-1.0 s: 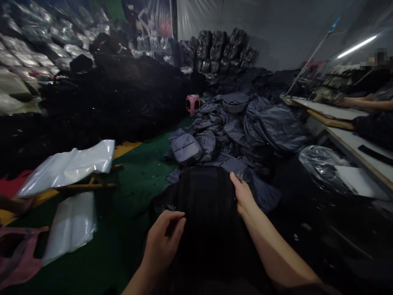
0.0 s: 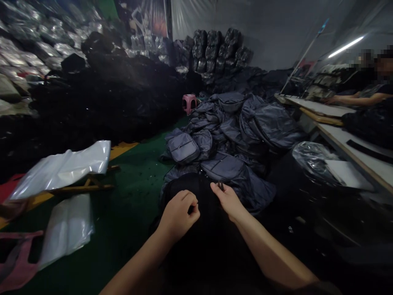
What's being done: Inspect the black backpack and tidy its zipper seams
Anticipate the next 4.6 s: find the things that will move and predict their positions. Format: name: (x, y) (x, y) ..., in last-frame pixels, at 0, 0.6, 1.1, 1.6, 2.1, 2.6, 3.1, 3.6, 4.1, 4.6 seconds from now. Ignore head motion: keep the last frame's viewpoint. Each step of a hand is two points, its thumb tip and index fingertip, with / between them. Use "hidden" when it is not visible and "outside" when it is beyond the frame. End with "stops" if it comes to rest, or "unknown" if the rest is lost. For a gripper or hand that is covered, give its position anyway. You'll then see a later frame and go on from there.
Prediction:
black backpack: (198, 225) (196, 225) (196, 225) (194, 222) (192, 225) (198, 230) (199, 231) (199, 229) (198, 231) (205, 231)
small thread snips: (221, 187) (207, 200) (205, 199) (213, 192) (223, 207) (230, 206) (230, 209) (233, 215) (232, 249) (245, 212)
left hand: (194, 207)/(195, 211) (192, 201)/(191, 202) (191, 200)/(191, 201) (178, 183)/(177, 181) (165, 225)/(166, 226) (184, 250)/(174, 223) (175, 232)/(181, 221) (180, 168)/(180, 168) unknown
right hand: (212, 184)/(217, 194) (207, 205)/(209, 201) (205, 203)/(207, 202) (213, 193)/(214, 193) (213, 207)/(220, 211) (223, 206)/(229, 213) (223, 209)/(230, 215) (222, 215)/(228, 218) (221, 247)/(220, 243) (234, 212)/(236, 210)

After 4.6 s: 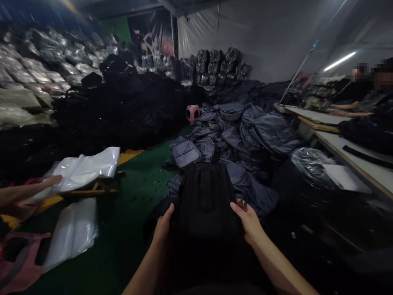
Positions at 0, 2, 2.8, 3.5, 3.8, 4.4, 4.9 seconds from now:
black backpack: (206, 216) (216, 201) (199, 193) (190, 190) (189, 199) (207, 203) (206, 200)
small thread snips: (241, 204) (262, 152) (255, 161) (222, 224) (242, 219) (237, 186) (247, 186)
right hand: (232, 204)/(234, 203) (248, 148)/(248, 152) (240, 167)/(244, 171) (211, 237)/(216, 228) (226, 219)/(236, 228) (224, 184)/(231, 195) (235, 184)/(244, 192)

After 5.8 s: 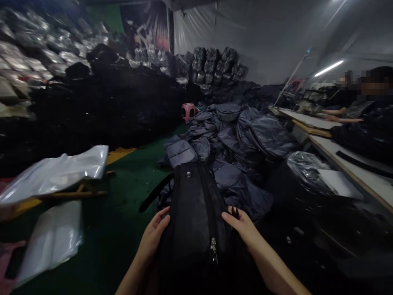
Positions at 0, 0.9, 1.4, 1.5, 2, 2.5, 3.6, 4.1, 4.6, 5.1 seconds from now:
black backpack: (194, 220) (190, 215) (194, 221) (196, 220) (191, 225) (179, 225) (182, 229) stops
small thread snips: (235, 213) (216, 214) (223, 210) (225, 207) (216, 210) (208, 212) (210, 217) stops
left hand: (172, 216)/(172, 208) (160, 199)/(155, 179) (176, 210)/(171, 204) (182, 216)/(178, 213) (168, 225)/(169, 221) (162, 217)/(166, 215) (161, 221)/(164, 218) stops
right hand: (223, 215)/(232, 222) (205, 215)/(207, 229) (215, 207)/(217, 222) (217, 203)/(221, 219) (222, 204)/(229, 216) (198, 213)/(204, 216) (199, 220)/(206, 222) (202, 219)/(210, 223) stops

